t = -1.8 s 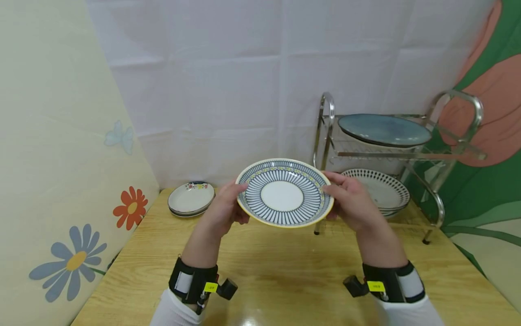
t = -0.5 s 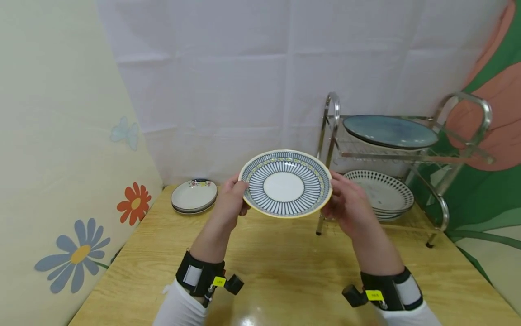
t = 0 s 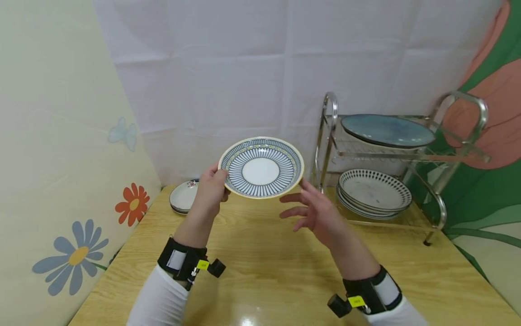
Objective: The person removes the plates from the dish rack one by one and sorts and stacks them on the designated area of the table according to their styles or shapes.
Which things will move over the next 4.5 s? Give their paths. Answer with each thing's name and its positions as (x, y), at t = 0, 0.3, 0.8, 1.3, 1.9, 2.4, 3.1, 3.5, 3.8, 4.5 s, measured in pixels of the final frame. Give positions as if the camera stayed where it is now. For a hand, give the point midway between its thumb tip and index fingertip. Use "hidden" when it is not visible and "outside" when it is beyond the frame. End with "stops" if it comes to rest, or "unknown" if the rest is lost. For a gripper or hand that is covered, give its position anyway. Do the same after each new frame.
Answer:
blue-striped plate with yellow rim: (261, 168) (236, 158) (203, 168) (193, 182) (192, 189) stops
left hand: (239, 164) (219, 162) (190, 174) (183, 190) (179, 197) (179, 201) (182, 203) (177, 202) (179, 195) unknown
right hand: (307, 183) (284, 201) (263, 224) (249, 244) (246, 253) (245, 254) (245, 255) (245, 253) (248, 240) unknown

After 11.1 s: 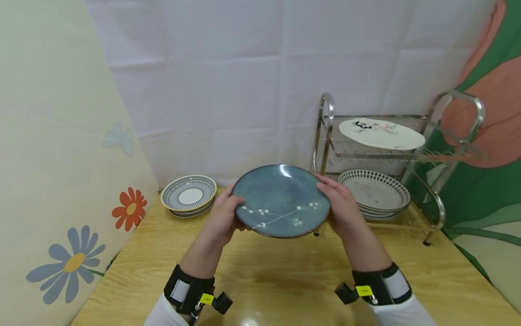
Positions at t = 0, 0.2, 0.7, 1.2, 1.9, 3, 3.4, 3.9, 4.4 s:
teal plate with white flowers: (281, 201) (279, 198) (267, 190) (238, 168) (192, 175) (187, 190) stops
left hand: (256, 190) (253, 189) (244, 180) (219, 165) (179, 181) (175, 200) stops
right hand: (325, 179) (325, 179) (314, 183) (289, 201) (281, 210) (278, 212) stops

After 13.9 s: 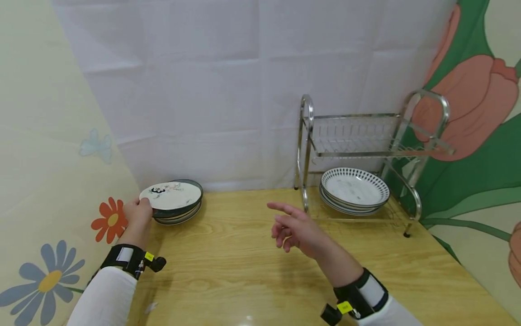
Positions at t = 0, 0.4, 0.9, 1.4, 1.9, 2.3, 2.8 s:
right hand: (282, 210) (282, 211) (280, 215) (281, 216) (280, 217) (281, 216) (318, 187)

